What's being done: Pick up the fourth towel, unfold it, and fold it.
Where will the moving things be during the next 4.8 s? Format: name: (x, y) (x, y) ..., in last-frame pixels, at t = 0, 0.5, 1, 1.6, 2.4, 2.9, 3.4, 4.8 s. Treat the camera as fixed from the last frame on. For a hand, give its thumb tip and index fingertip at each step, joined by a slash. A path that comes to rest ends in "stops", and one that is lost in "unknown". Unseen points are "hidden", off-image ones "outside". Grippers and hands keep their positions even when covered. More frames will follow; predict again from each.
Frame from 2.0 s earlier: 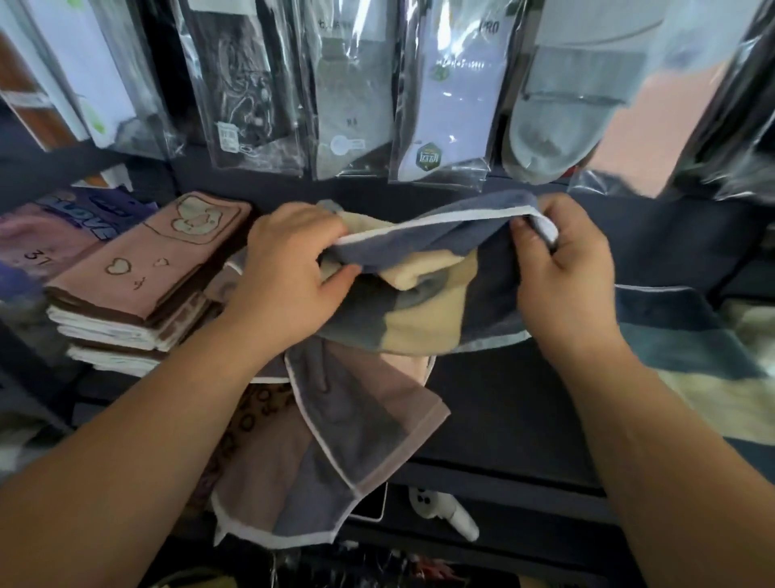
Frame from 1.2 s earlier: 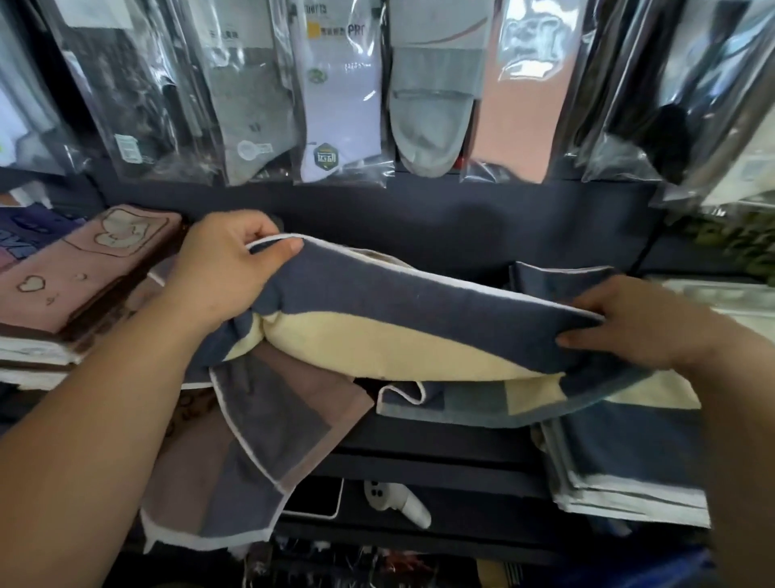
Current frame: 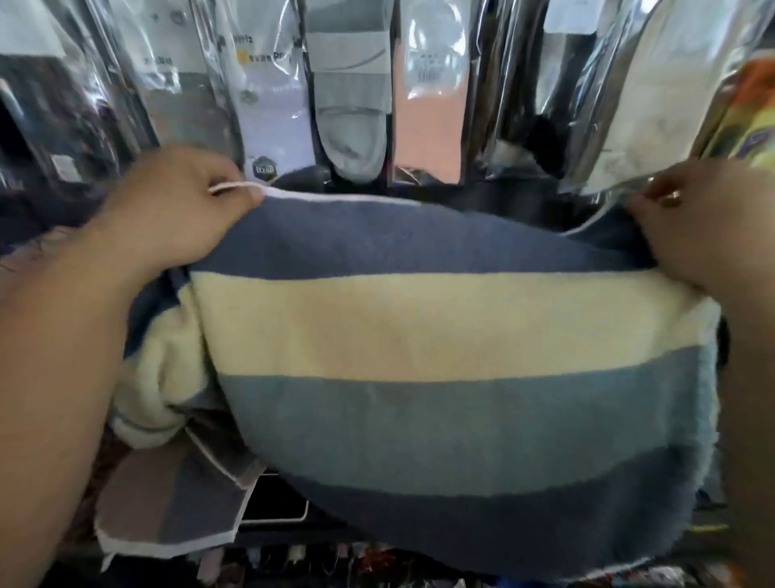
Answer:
navy, cream and teal striped towel: (424, 370) (410, 374) (416, 350) (383, 359) (357, 371) (384, 350) (394, 352) (358, 358)
left hand: (261, 187)/(238, 211) (311, 246)/(300, 258) (319, 238)/(303, 248) (289, 296)/(250, 262) (223, 314)/(223, 318) (200, 376)/(201, 372) (251, 402)/(275, 391) (174, 320)/(182, 326)
right hand: (619, 195)/(632, 212) (563, 252)/(569, 267) (555, 220)/(557, 230) (452, 325)/(462, 293) (225, 319)/(203, 268) (281, 351)/(289, 336) (230, 321)/(249, 328) (327, 272)/(317, 274)

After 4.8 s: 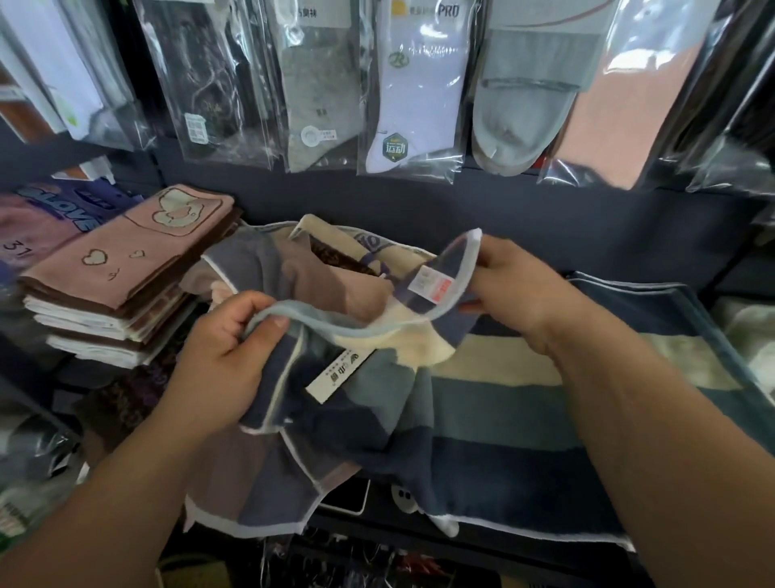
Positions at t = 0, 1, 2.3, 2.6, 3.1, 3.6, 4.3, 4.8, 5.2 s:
navy, cream and teal striped towel: (478, 390) (424, 364) (507, 390) (522, 401) (531, 403) (582, 393) (569, 394) (606, 400) (622, 415)
left hand: (287, 310)/(294, 319) (207, 382)/(220, 337) (460, 455)/(481, 468) (481, 457)/(501, 472) (484, 436)/(489, 460) (736, 457)/(747, 478) (772, 426)/outside outside outside
right hand: (450, 279)/(436, 279) (182, 272)/(189, 242) (509, 303)/(494, 298) (471, 313)/(461, 315) (486, 298)/(481, 295) (698, 322)/(702, 303) (722, 332)/(711, 295) (747, 410)/(721, 390) outside/(764, 377)

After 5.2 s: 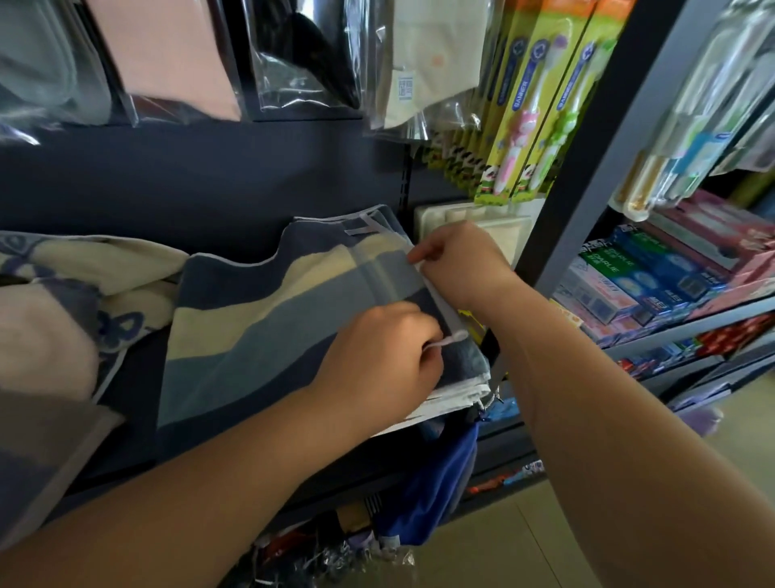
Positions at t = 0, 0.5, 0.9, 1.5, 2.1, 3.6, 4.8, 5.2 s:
navy, cream and teal striped towel: (303, 333) (298, 334) (301, 343) (312, 351) (321, 336) (309, 334) (355, 315) (372, 297)
left hand: (431, 344)/(420, 360) (429, 371)/(437, 367) (229, 338)/(210, 320) (210, 271)/(194, 251) (197, 253)/(191, 253) (244, 268)/(254, 235) (310, 240)/(296, 247) (330, 198)/(317, 200)
right hand: (436, 263)/(409, 260) (437, 287)/(427, 273) (347, 264)/(367, 253) (370, 231)/(386, 235) (396, 222)/(405, 229) (307, 282)/(317, 260) (400, 320)/(418, 340) (455, 319)/(450, 308)

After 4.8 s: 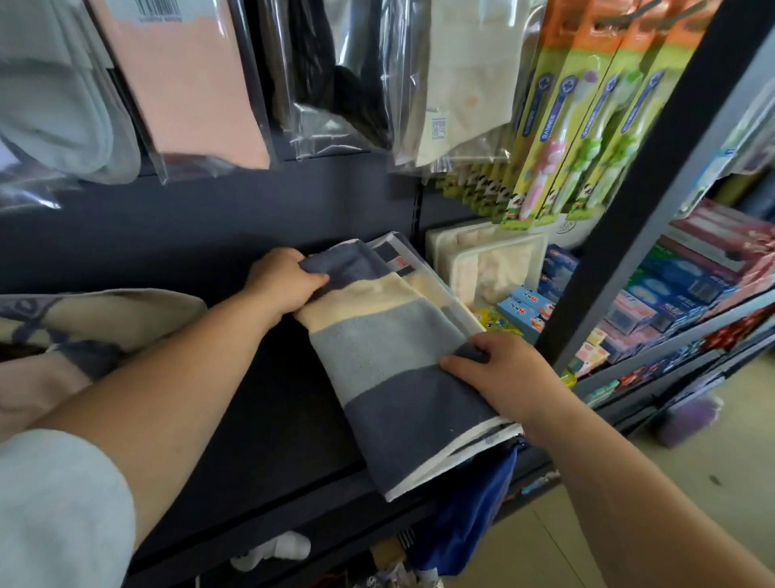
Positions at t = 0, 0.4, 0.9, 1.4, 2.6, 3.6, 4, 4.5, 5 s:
navy, cream and teal striped towel: (390, 352) (410, 335) (399, 344) (401, 338) (401, 357) (397, 354) (402, 345) (409, 336) (407, 342)
left hand: (331, 276)/(318, 284) (350, 232)/(336, 235) (356, 253)/(353, 250) (345, 344)/(378, 304) (412, 321)/(412, 276) (370, 270)/(344, 270) (367, 244)/(355, 244) (387, 239)/(368, 241) (409, 249)/(409, 216)
right hand: (442, 356)/(466, 377) (498, 350)/(494, 341) (442, 345)/(458, 331) (389, 426)/(380, 408) (492, 362)/(477, 350) (478, 380)/(513, 400) (483, 386)/(526, 341) (489, 384)/(504, 372) (460, 353)/(485, 365)

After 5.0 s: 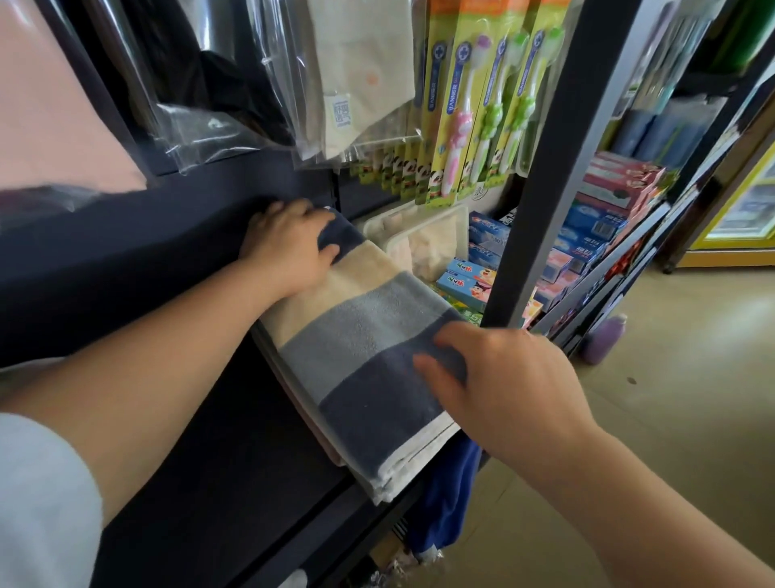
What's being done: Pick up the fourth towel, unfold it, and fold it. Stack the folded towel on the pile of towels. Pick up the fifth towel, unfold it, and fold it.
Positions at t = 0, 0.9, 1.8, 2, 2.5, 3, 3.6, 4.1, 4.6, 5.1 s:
navy, cream and teal striped towel: (357, 339) (352, 345) (341, 342) (371, 308) stops
left hand: (338, 246)/(330, 210) (382, 268)/(376, 244) (316, 276)/(297, 251) (159, 380)/(138, 354) outside outside outside outside unknown
right hand: (418, 347)/(444, 351) (347, 394)/(376, 300) (336, 382)/(352, 305) (214, 433)/(228, 360) outside (86, 462)/(73, 481) outside (143, 416)/(132, 422) (177, 336)/(212, 362) (51, 316)/(99, 269)

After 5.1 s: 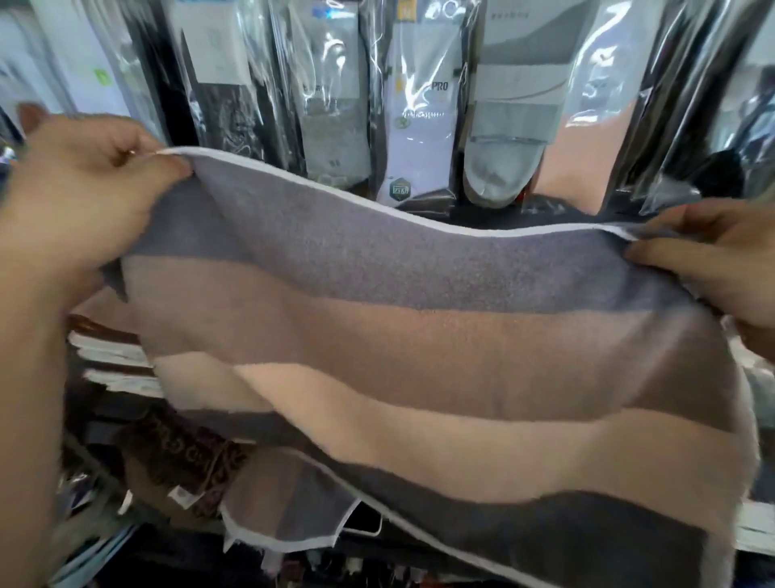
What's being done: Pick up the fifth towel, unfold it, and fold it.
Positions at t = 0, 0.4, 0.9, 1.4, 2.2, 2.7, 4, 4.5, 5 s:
grey, brown and peach striped towel: (424, 370) (374, 410) (374, 385) (353, 377) (344, 380) (390, 391) (303, 371) (274, 375) (281, 369)
left hand: (173, 144)/(177, 162) (274, 295)/(262, 300) (273, 245)/(258, 250) (256, 297)/(233, 277) (256, 364)/(238, 334) (342, 396)/(356, 374) (98, 403)/(70, 429) (49, 404)/(63, 391) (62, 374)/(89, 377)
right hand: (611, 259)/(620, 248) (508, 357)/(513, 346) (525, 291)/(520, 290) (385, 344)/(400, 307) (390, 373)/(418, 325) (339, 342)/(329, 301) (242, 241)/(231, 247) (131, 256)/(146, 273) (224, 243)/(230, 234)

